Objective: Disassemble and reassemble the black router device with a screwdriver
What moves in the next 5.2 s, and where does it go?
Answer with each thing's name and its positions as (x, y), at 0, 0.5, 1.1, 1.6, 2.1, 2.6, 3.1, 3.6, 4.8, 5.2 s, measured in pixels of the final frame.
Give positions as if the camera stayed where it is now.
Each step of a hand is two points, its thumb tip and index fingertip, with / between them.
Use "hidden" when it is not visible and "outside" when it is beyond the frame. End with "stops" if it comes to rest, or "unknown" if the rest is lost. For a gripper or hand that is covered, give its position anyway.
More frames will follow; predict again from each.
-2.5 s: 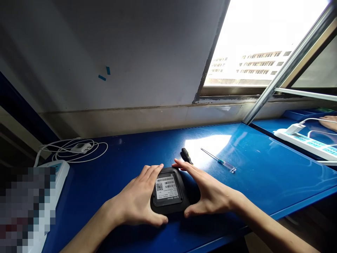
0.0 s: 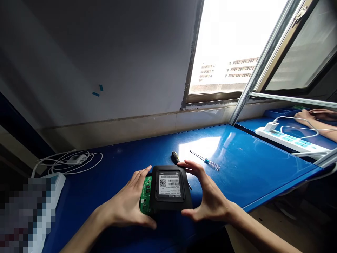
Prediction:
black router cover with label and metal plate: (170, 188) (175, 176) (172, 176) (172, 160) (160, 162) (153, 168) (156, 168) (155, 168) (155, 164) (156, 161)
router shell with green circuit board: (150, 195) (119, 200) (115, 205) stops
left hand: (155, 229)/(154, 166) (108, 222)/(121, 170) (173, 199)/(182, 158) (178, 178)/(178, 142) (162, 173)/(155, 145) (148, 183)/(148, 153) (150, 183)/(149, 152) (152, 184)/(149, 151) (143, 158)/(139, 145) (144, 159)/(139, 148)
right hand: (182, 212)/(184, 162) (187, 198)/(188, 154) (176, 201)/(176, 153) (174, 190)/(175, 138) (161, 183)/(161, 141) (158, 188)/(159, 143) (158, 185)/(159, 143) (159, 184)/(157, 146) (158, 180)/(161, 140) (159, 176)/(162, 138)

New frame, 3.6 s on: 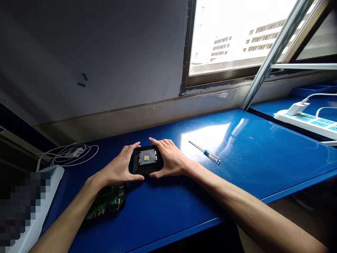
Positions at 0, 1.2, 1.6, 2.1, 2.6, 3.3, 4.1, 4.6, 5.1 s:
black router cover with label and metal plate: (147, 160) (147, 157) (148, 154) (149, 159) (150, 159) (149, 161) (160, 197) (158, 192) (158, 192)
black and yellow screwdriver: hidden hidden hidden hidden hidden hidden (171, 152) (174, 141) (167, 147)
left hand: (143, 177)/(142, 143) (131, 152)/(131, 137) (133, 153)/(132, 140) (133, 153)/(131, 140) (133, 152)/(131, 140) (142, 182)/(139, 143) (152, 231)/(150, 174) (152, 224)/(148, 170) (152, 220)/(149, 172)
right hand: (151, 177)/(149, 138) (150, 172)/(152, 131) (151, 168)/(152, 129) (152, 171)/(154, 132) (153, 171)/(153, 132) (155, 178)/(152, 134) (164, 148)/(167, 139) (171, 137)/(169, 124) (170, 147)/(167, 131)

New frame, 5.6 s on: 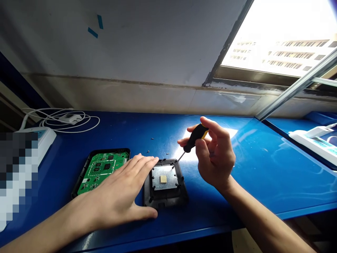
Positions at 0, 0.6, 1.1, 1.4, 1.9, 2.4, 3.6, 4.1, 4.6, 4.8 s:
black and yellow screwdriver: (193, 140) (191, 144) (187, 145) (187, 143) (188, 146) (188, 145) (187, 149) (191, 147) (188, 145) (188, 146)
right hand: (195, 142)/(202, 120) (191, 140)/(197, 127) (193, 143)/(193, 129) (194, 138)/(193, 127) (185, 150)/(192, 134) (204, 141)/(192, 128) (188, 156)/(188, 134) (202, 144)/(193, 131) (199, 139)/(191, 129) (184, 146)/(190, 132)

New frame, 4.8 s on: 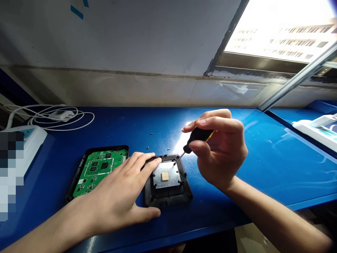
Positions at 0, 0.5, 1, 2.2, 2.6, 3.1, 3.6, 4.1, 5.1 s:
black and yellow screwdriver: (194, 141) (197, 143) (195, 140) (197, 142) (198, 141) (194, 145) (195, 136) (189, 127) (185, 128)
right hand: (190, 142)/(196, 125) (204, 146)/(198, 128) (198, 140)/(194, 123) (217, 135)/(201, 121) (213, 132)/(203, 119) (202, 136)/(198, 122) (195, 132)/(202, 110) (193, 121)/(199, 110) (189, 121)/(195, 111)

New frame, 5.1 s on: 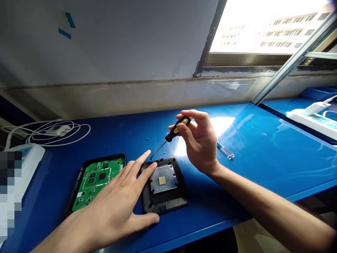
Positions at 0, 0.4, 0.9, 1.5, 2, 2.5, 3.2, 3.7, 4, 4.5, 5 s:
black and yellow screwdriver: (174, 131) (181, 128) (189, 129) (184, 148) (184, 151) (183, 150) (184, 160) (184, 161) (184, 165) (187, 160) (184, 164)
left hand: (153, 211)/(156, 164) (155, 214)/(154, 157) (153, 212)/(157, 168) stops
right hand: (178, 125)/(182, 114) (189, 121)/(193, 110) (194, 116)/(197, 106) (180, 138)/(183, 124) (180, 141)/(184, 125) (192, 136)/(185, 127) (188, 151)/(183, 140) (197, 152)/(191, 146) (191, 162)/(188, 154) (208, 154)/(193, 143) (189, 168)/(184, 158)

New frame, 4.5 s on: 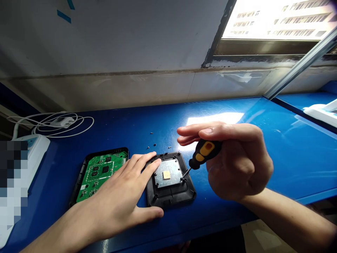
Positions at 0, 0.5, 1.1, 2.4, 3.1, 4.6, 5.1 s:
black and yellow screwdriver: (201, 155) (197, 159) (203, 156) (202, 157) (200, 154) (195, 143) (195, 142)
left hand: (159, 207)/(161, 161) (160, 208)/(161, 162) (159, 208)/(161, 161) (160, 209)/(161, 161) (159, 209)/(161, 162) (159, 216)/(164, 165) (160, 218)/(164, 165)
right hand: (226, 149)/(210, 135) (203, 164)/(199, 153) (232, 146)/(209, 137) (217, 169)/(202, 144) (222, 155)/(208, 134) (199, 125)/(192, 116) (192, 131)/(193, 107)

